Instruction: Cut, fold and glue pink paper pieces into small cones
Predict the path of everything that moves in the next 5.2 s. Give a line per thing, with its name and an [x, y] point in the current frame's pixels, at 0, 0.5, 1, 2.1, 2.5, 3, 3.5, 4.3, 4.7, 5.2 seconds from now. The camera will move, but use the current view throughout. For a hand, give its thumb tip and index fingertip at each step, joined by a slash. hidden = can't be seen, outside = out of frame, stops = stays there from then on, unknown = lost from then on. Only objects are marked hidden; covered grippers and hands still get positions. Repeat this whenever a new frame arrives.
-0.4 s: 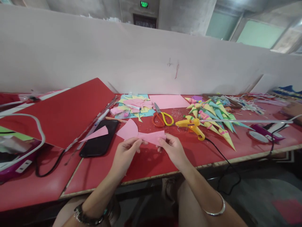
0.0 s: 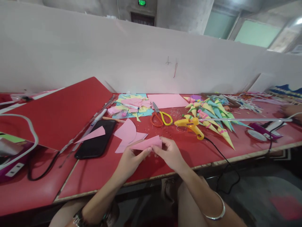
folded pink paper cone: [149, 144] [146, 147] [148, 147] [153, 144] [151, 146] [152, 144] [151, 146] [152, 146] [153, 145] [149, 152]
left hand: [150, 147]/[150, 156] [148, 148]/[146, 162] [145, 146]/[141, 163] [128, 134]/[133, 136] [131, 138]/[134, 143] [132, 138]/[130, 144] [134, 140]/[128, 143] [131, 135]/[141, 146] [133, 138]/[133, 152] [150, 154]/[142, 161]
right hand: [151, 146]/[153, 149] [152, 146]/[153, 153] [153, 146]/[152, 153] [158, 143]/[159, 151] [157, 144]/[159, 152] [158, 144]/[160, 151] [157, 145]/[158, 152] [158, 145]/[161, 153] [158, 144]/[161, 152] [152, 152]/[156, 159]

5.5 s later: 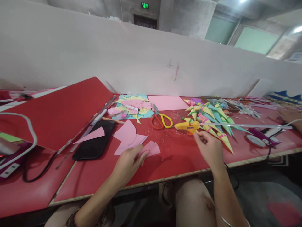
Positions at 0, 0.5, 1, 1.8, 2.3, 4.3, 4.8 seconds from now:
folded pink paper cone: [150, 149] [148, 144] [143, 142] [140, 141] [138, 127] hidden hidden
red and yellow scissors: [160, 119] [160, 119] [160, 119] [158, 116] [165, 107] [149, 139] [148, 142]
left hand: [147, 152]/[141, 162] [144, 149]/[142, 154] [142, 147]/[136, 154] [139, 142]/[132, 152] [138, 131]/[135, 141] unknown
right hand: [192, 134]/[194, 139] [197, 135]/[197, 132] [181, 141]/[182, 140] [155, 117]/[158, 115] [160, 105]/[156, 114] [143, 153]/[157, 149] [140, 158]/[153, 150]

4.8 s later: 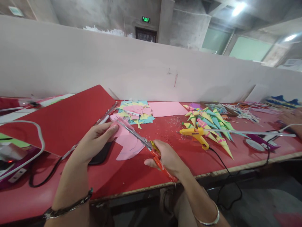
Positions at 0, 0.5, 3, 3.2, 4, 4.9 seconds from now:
folded pink paper cone: hidden [119, 127] hidden hidden [133, 128] [116, 121]
red and yellow scissors: [150, 146] [150, 147] [147, 144] [149, 144] [157, 138] [151, 146]
right hand: [142, 163]/[155, 155] [143, 162]/[156, 157] [145, 153]/[153, 149] [147, 151]/[154, 147] [153, 151]/[160, 149] [146, 163]/[156, 154]

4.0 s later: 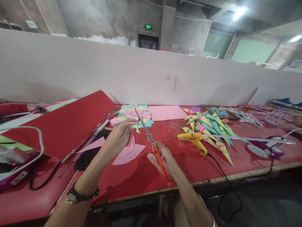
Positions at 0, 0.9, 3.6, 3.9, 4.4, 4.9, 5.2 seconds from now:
folded pink paper cone: [130, 134] [113, 127] hidden [117, 120] [118, 123] [120, 127] [120, 127]
red and yellow scissors: [153, 144] [147, 152] [149, 151] stops
left hand: [130, 124]/[137, 122] [106, 113]/[106, 104] unknown
right hand: [149, 157]/[156, 155] [142, 169]/[152, 160] [142, 164]/[155, 163] [144, 164]/[154, 161] [144, 164]/[155, 162] [144, 165]/[153, 158] [142, 164]/[156, 161]

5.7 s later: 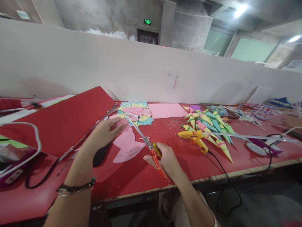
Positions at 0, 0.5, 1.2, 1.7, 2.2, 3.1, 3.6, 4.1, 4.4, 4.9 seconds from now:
folded pink paper cone: [121, 125] [129, 132] [124, 135] [124, 135] [124, 135] [124, 135] [124, 135] [124, 135] hidden hidden
red and yellow scissors: [151, 146] [156, 138] [157, 137] [157, 127] [152, 130] [150, 126] [158, 122] [164, 119] [165, 122] [165, 122]
left hand: [127, 125]/[120, 132] [133, 136]/[131, 130] [145, 139]/[145, 136] [145, 128]/[141, 131] [147, 109]/[149, 118] [143, 135]/[143, 130] unknown
right hand: [146, 158]/[158, 157] [154, 146]/[161, 150] [156, 145]/[159, 143] [156, 139]/[158, 131] [152, 141]/[154, 133] [153, 141]/[153, 127] [160, 144]/[156, 135] [158, 146]/[152, 144] [156, 146]/[150, 146] [134, 167]/[129, 155]

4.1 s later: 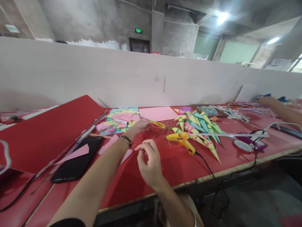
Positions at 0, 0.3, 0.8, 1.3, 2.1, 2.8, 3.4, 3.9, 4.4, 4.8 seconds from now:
folded pink paper cone: [109, 144] hidden hidden hidden [93, 150] [84, 156] stops
pink fan-shaped paper piece: [111, 149] [111, 149] [111, 149] [111, 149] [111, 149] [110, 152] [103, 186] [112, 178] [132, 159] [138, 173]
flat pink paper piece: [127, 155] [127, 155] [127, 155] [127, 155] [114, 163] [123, 164] [126, 163] [122, 159] stops
left hand: [153, 120]/[155, 120] [145, 124]/[147, 122] [108, 158]/[114, 146] [114, 155]/[115, 155] [97, 153]/[94, 150] [113, 168]/[116, 151] [100, 209]/[109, 184] [119, 165]/[118, 174] [127, 165]/[132, 163] [135, 186]/[141, 183]
right hand: [142, 153]/[135, 151] [140, 153]/[133, 154] [119, 177]/[115, 164] [121, 179]/[118, 165] [121, 178]/[120, 166] [129, 173]/[129, 166] [129, 175]/[128, 168] [124, 173]/[123, 161] [147, 156]/[151, 139] [153, 181]/[145, 183]

